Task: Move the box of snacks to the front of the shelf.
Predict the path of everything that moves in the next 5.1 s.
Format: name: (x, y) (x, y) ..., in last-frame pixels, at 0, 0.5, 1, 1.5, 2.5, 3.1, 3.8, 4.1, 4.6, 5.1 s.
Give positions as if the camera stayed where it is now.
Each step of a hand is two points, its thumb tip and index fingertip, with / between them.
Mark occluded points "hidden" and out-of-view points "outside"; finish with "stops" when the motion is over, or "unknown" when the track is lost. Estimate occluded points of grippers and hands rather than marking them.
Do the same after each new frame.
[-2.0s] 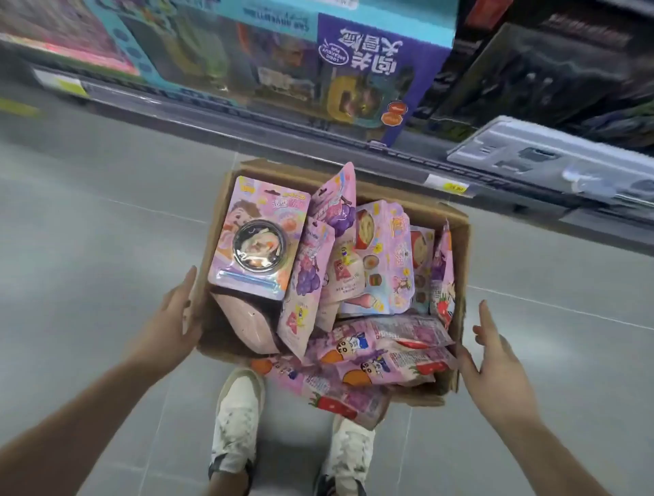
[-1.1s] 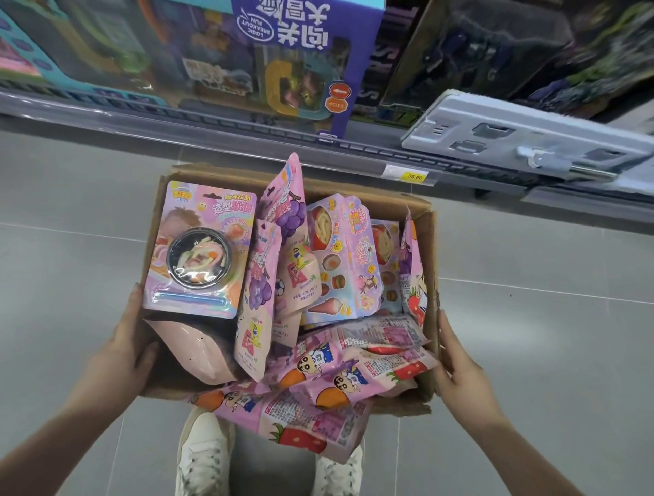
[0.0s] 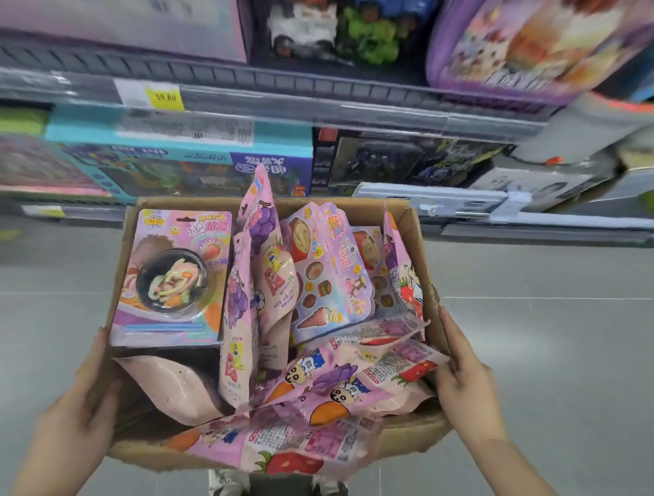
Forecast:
cardboard box of snacks: (278, 329) (339, 462) hidden hidden hidden outside outside outside outside outside

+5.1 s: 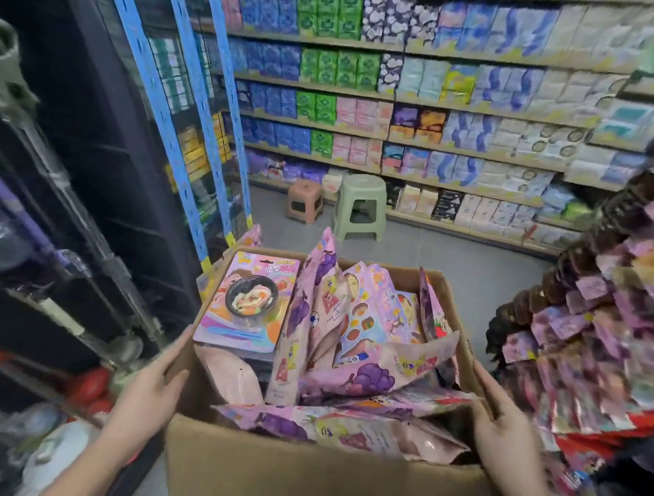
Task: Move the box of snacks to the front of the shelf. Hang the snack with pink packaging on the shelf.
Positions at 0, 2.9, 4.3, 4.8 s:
cardboard box of snacks: (327, 380) (299, 314) (287, 309) (287, 309)
pink cartoon snack pouch: (434, 312) (434, 312) (291, 281) (288, 271)
left hand: (183, 377)/(195, 326) (294, 367)/(275, 345) (293, 340)/(280, 335) (290, 292)/(280, 292)
right hand: (467, 402)/(467, 363) (325, 289)/(312, 279) (291, 287)/(298, 283) (294, 265)/(297, 267)

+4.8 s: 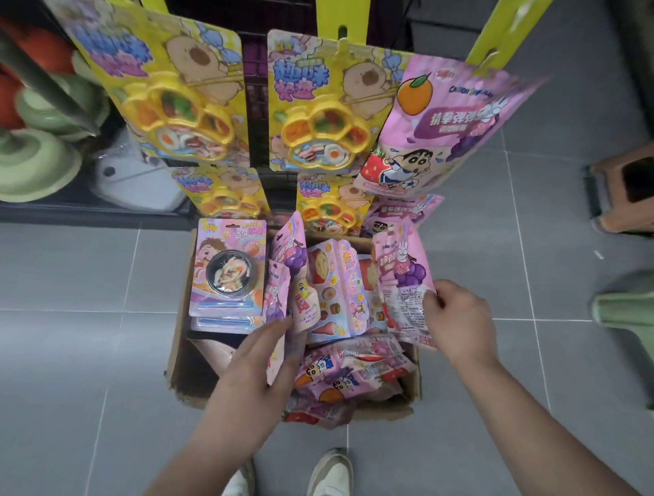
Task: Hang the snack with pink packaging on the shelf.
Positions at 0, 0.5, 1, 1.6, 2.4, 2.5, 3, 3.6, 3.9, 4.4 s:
pink cartoon snack pouch: (404, 281) (291, 278) (235, 334) (190, 347) (141, 405) hidden hidden hidden hidden hidden
pink cartoon snack pouch: (298, 274) (298, 274) (298, 274) (293, 273) (423, 288) (584, 301) hidden hidden hidden (588, 91)
left hand: (296, 349)/(294, 311) (324, 300)/(329, 291) (232, 323)/(255, 308) (186, 343)/(197, 351) (64, 486)/(157, 402) unknown
right hand: (432, 293)/(430, 304) (312, 343)/(307, 326) (282, 369)/(255, 338) (299, 277)/(313, 277) (485, 330)/(478, 312) outside unknown

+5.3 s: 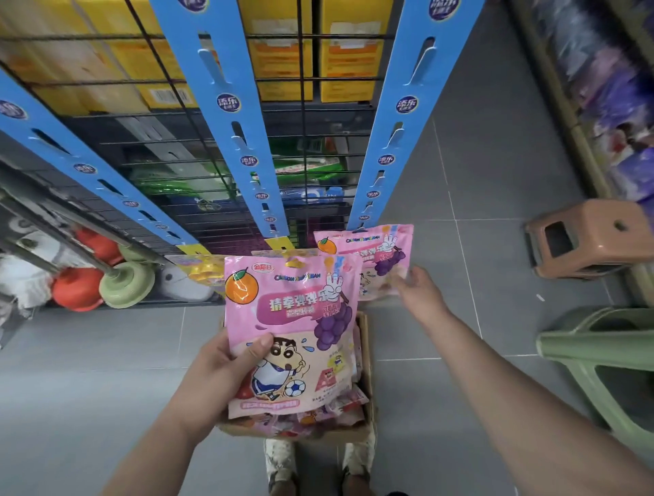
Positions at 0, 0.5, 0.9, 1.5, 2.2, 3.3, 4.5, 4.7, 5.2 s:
pink cartoon snack pouch: (292, 333) (355, 294) (364, 274) (360, 275) (365, 251) stops
pink cartoon snack pouch: (276, 376) (276, 376) (276, 376) (276, 376) (276, 376) (276, 376) (273, 366) (285, 346) (246, 377)
left hand: (270, 339)/(276, 333) (337, 296)/(340, 290) (351, 268)/(346, 258) (343, 275)/(338, 267) (324, 285)/(301, 241) (169, 440)/(179, 378) (234, 394)/(235, 368) (235, 383)/(230, 360) (231, 383)/(239, 378)
right hand: (394, 277)/(395, 275) (387, 316)/(407, 274) (398, 287)/(419, 247) (392, 286)/(408, 255) (392, 298)/(405, 259) (255, 432)/(266, 389) (285, 362)/(288, 368) (292, 356)/(294, 348) (275, 360)/(272, 363)

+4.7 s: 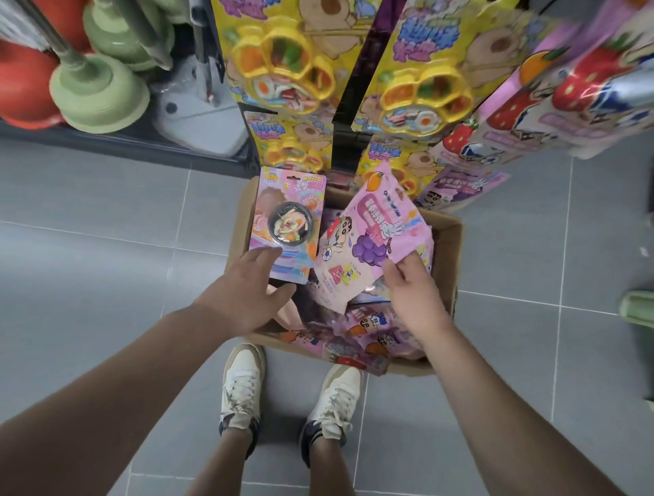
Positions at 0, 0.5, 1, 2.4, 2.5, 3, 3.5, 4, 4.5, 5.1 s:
pink cartoon snack pouch: (368, 240) (310, 275) (241, 269) (391, 149) (416, 137) (489, 52) (455, 73) (425, 128) (485, 115) (599, 60)
pink cartoon snack pouch: hidden hidden (335, 259) hidden hidden hidden hidden outside hidden hidden
left hand: (293, 281)/(282, 244) (299, 280)/(301, 274) (227, 274)/(234, 269) unknown
right hand: (384, 257)/(382, 247) (362, 258)/(358, 262) (348, 267)/(362, 270) unknown

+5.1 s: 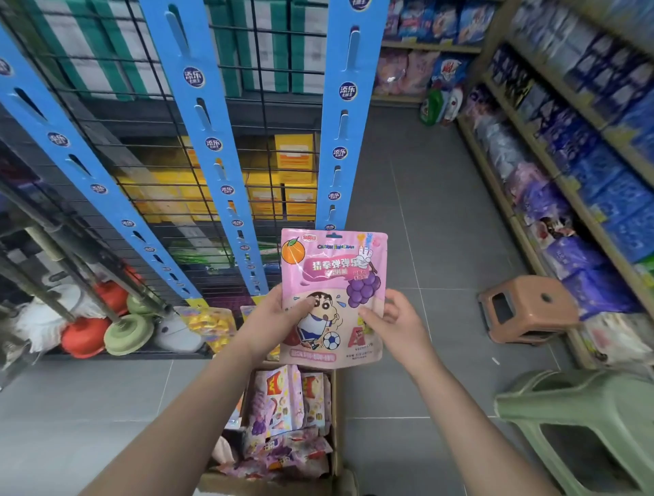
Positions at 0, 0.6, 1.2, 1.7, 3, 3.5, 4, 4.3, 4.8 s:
pink cartoon snack pouch: (286, 442) (286, 442) (286, 442) (286, 442) (286, 442) (285, 439) (281, 419) (255, 438) (211, 466)
left hand: (314, 297)/(313, 290) (311, 305)/(309, 300) (304, 307)/(282, 288) (271, 391)/(264, 352) (233, 472)/(234, 444) (229, 476)/(232, 449) (245, 436)/(239, 430) (231, 443)/(237, 443) (197, 460)/(202, 466)
right hand: (362, 312)/(371, 297) (354, 317)/(363, 304) (359, 312)/(373, 294) (334, 379)/(336, 353) (288, 452)/(289, 428) (294, 432)/(292, 424) (285, 429)/(289, 423) (264, 443)/(264, 443) (288, 465)/(290, 446)

